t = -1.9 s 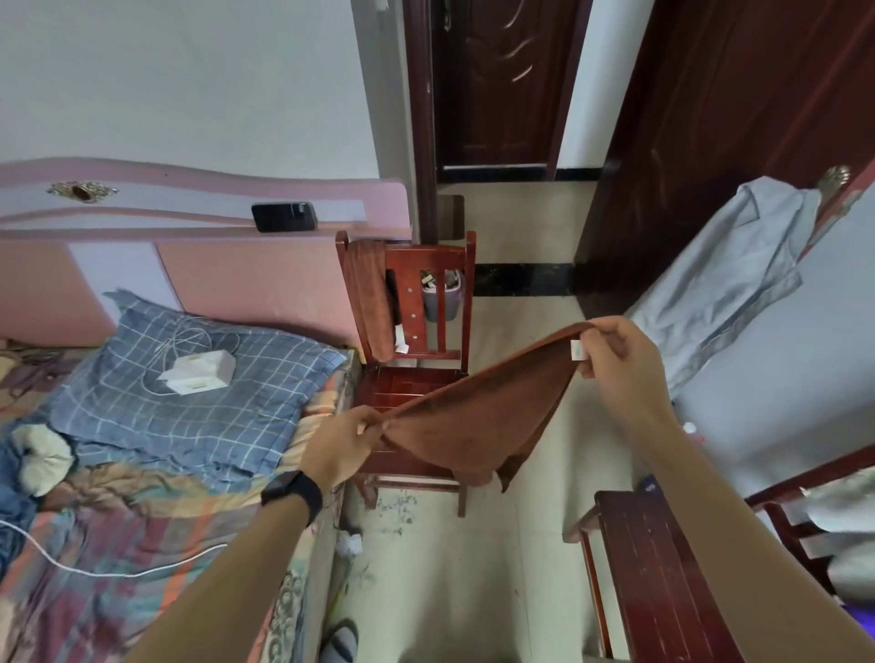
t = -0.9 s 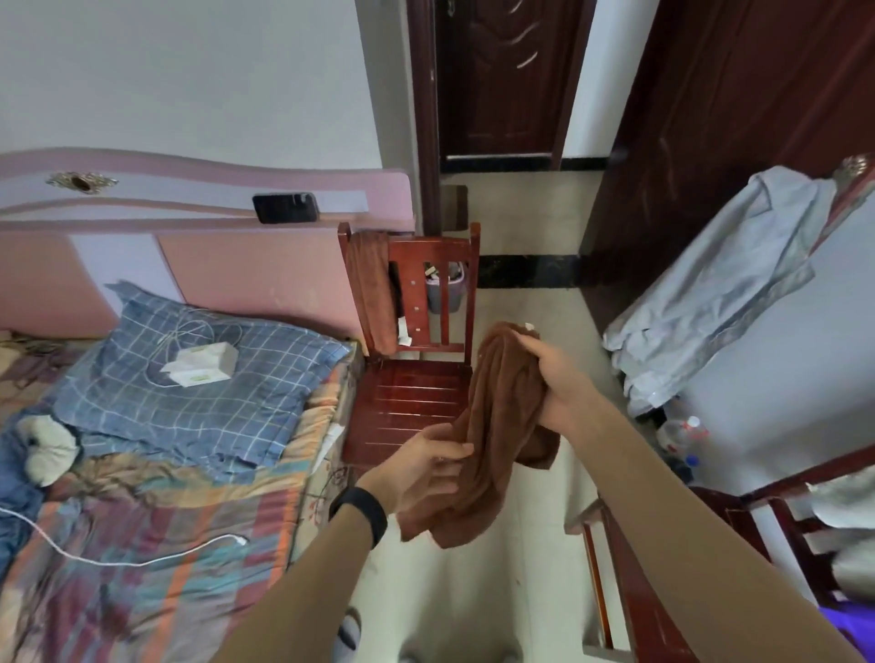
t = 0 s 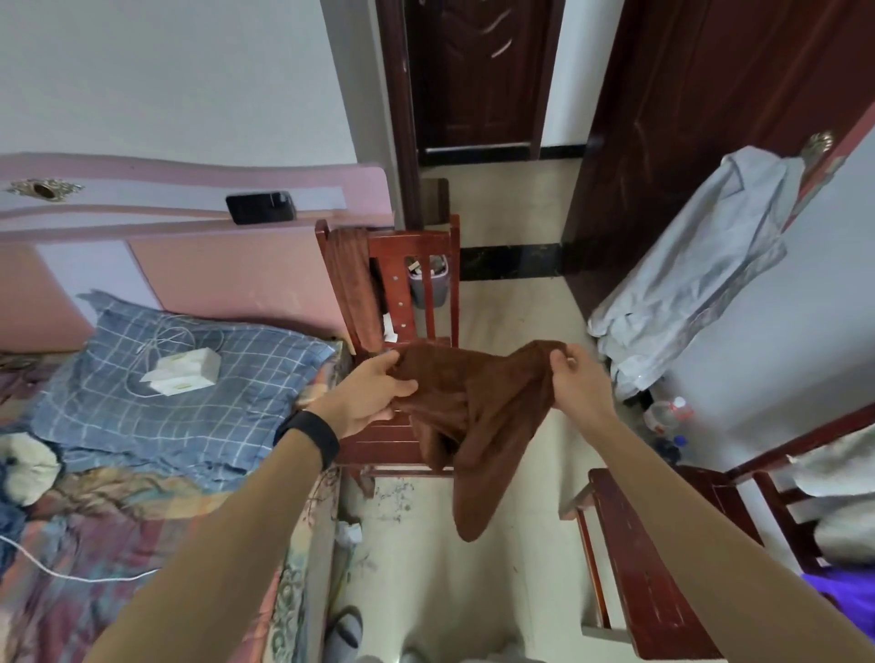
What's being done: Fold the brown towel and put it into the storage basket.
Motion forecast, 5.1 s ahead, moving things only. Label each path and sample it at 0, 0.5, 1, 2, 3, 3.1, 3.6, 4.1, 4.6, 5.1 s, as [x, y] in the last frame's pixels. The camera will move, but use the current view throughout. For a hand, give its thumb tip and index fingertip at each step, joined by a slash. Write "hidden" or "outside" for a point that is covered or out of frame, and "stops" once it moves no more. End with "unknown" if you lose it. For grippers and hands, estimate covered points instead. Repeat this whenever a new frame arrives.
brown towel: [481, 410] [435, 386] [439, 381] [417, 437] [408, 410] stops
left hand: [419, 386]/[425, 368] [365, 340]/[357, 353] [326, 331]/[327, 315] [309, 423]/[306, 434] [365, 365]/[359, 356] [371, 381]/[364, 376] [351, 457]/[344, 459] [344, 450]/[349, 449] [351, 448]/[352, 453] [355, 449]/[353, 457]
right hand: [554, 350]/[549, 359] [587, 310]/[581, 320] [560, 314]/[550, 298] [511, 389]/[510, 401] [449, 355]/[457, 348] [446, 372]/[460, 363] [453, 464]/[454, 466] [458, 441]/[459, 439] [459, 444]/[458, 446] [461, 449]/[465, 453]

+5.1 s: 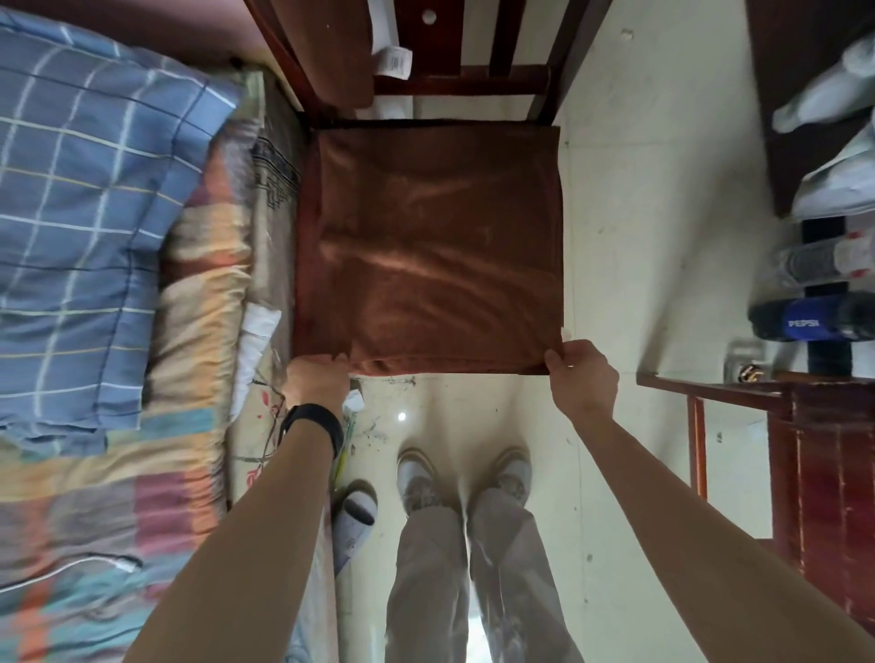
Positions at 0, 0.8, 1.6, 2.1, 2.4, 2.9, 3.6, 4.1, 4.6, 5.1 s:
brown towel: [443, 252] [445, 245] [445, 250] [456, 271] [459, 362] [446, 364] [434, 264] [444, 329] [445, 307] [446, 291]
left hand: [338, 348]/[337, 358] [322, 352]/[324, 350] [331, 369]/[328, 361] [315, 388]/[311, 390] [174, 422]/[142, 438] [4, 277]/outside [286, 376]/[255, 380] [312, 470]/[319, 455] [297, 380]/[295, 371] [315, 224]/[311, 233]
right hand: [556, 350]/[561, 354] [575, 344]/[577, 342] [559, 349]/[561, 356] [600, 362]/[602, 368] [742, 380]/[724, 388] outside [574, 353]/[578, 361] [575, 444]/[582, 446] [587, 356]/[582, 344] [563, 207]/[560, 216]

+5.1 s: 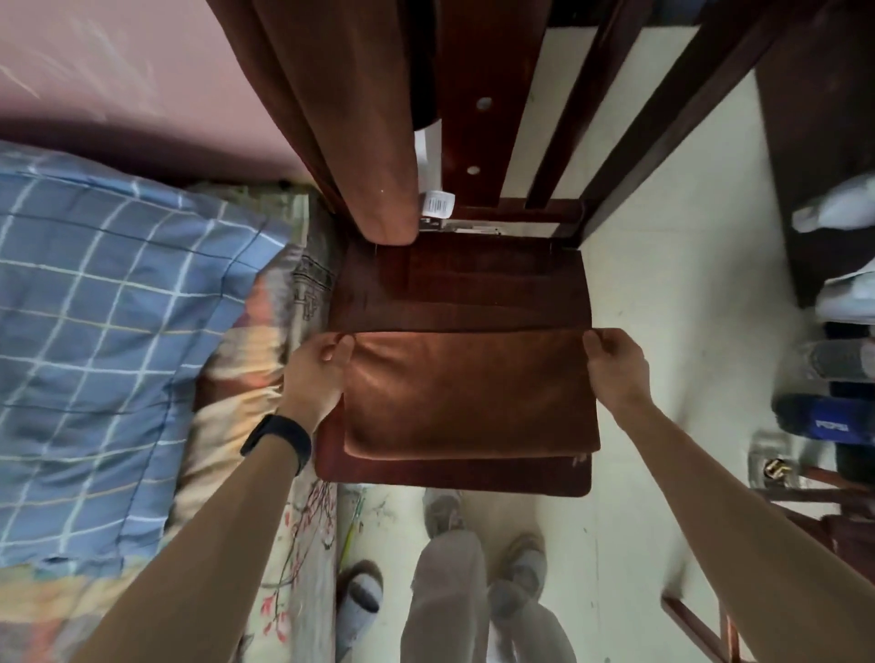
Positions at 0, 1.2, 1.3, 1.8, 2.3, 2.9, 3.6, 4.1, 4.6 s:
brown towel: [470, 394] [465, 391] [466, 390] [487, 397] [464, 398] [481, 465] [486, 508] [471, 443] [469, 434]
left hand: [348, 340]/[343, 343] [419, 389]/[395, 349] [420, 391]/[395, 349] [430, 372]/[418, 327] [450, 482]/[406, 460] [458, 574]/[454, 579] [435, 600]/[449, 581] [406, 401]/[400, 427] [407, 394]/[397, 402]
right hand: [593, 332]/[589, 335] [493, 376]/[515, 332] [505, 371]/[531, 326] [565, 378]/[576, 361] [535, 478]/[539, 478] [545, 552]/[547, 563] [568, 562]/[561, 560] [517, 376]/[520, 388] [515, 370]/[527, 376]

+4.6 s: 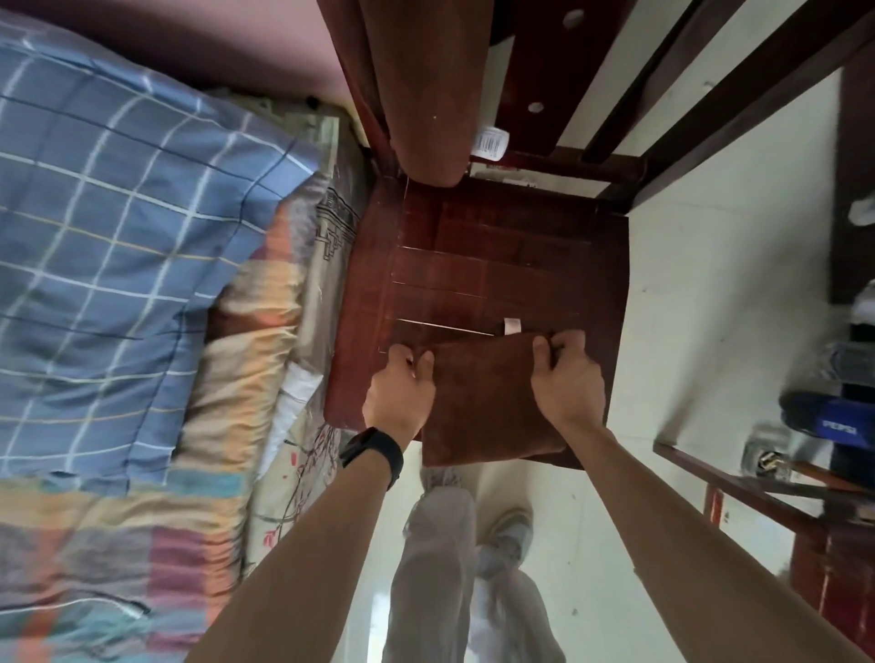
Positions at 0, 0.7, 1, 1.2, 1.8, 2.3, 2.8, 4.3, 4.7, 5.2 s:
brown towel: [485, 399] [475, 392] [482, 395] [482, 392] [550, 414] outside hidden outside outside outside
left hand: [426, 351]/[414, 358] [464, 393]/[444, 343] [439, 380]/[397, 352] [436, 397]/[408, 387] [517, 406]/[513, 376] unknown
right hand: [542, 339]/[553, 347] [493, 378]/[529, 332] [540, 369]/[584, 348] [522, 384]/[557, 365] [662, 446]/[666, 426] unknown

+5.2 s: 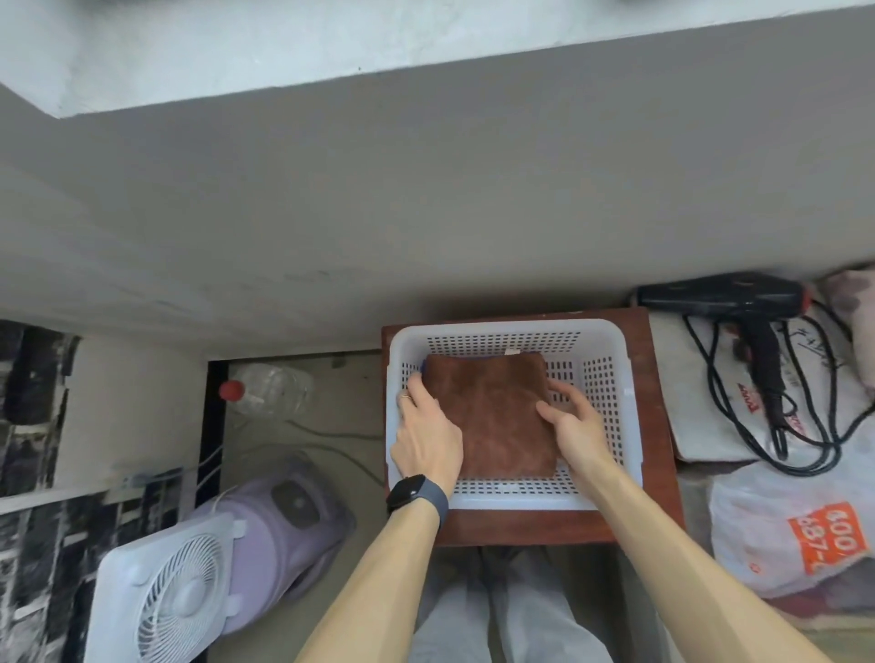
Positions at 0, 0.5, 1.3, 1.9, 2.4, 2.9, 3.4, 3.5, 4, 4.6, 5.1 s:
left hand: [432, 402]/[416, 375] [459, 418]/[441, 380] [429, 438]/[425, 401] outside unknown
right hand: [542, 400]/[542, 379] [500, 414]/[512, 371] [514, 448]/[514, 406] outside unknown

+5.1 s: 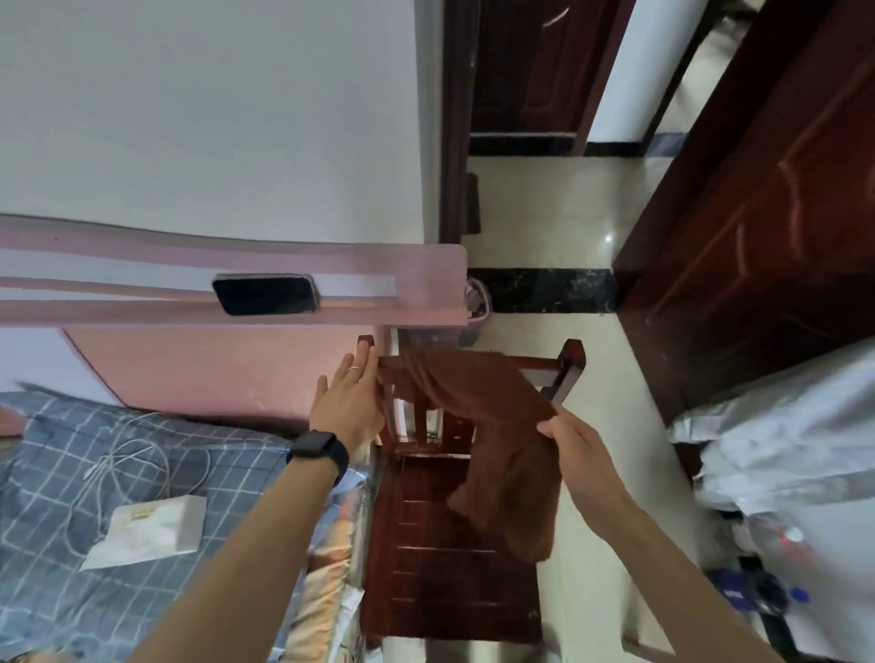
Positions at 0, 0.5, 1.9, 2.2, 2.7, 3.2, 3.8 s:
brown towel: [503, 444] [630, 557] outside outside outside outside outside
left hand: [372, 399]/[372, 344] [586, 614]/[602, 624] outside outside outside outside outside
right hand: [538, 419]/[520, 416] [761, 635]/[727, 603] outside outside outside outside outside

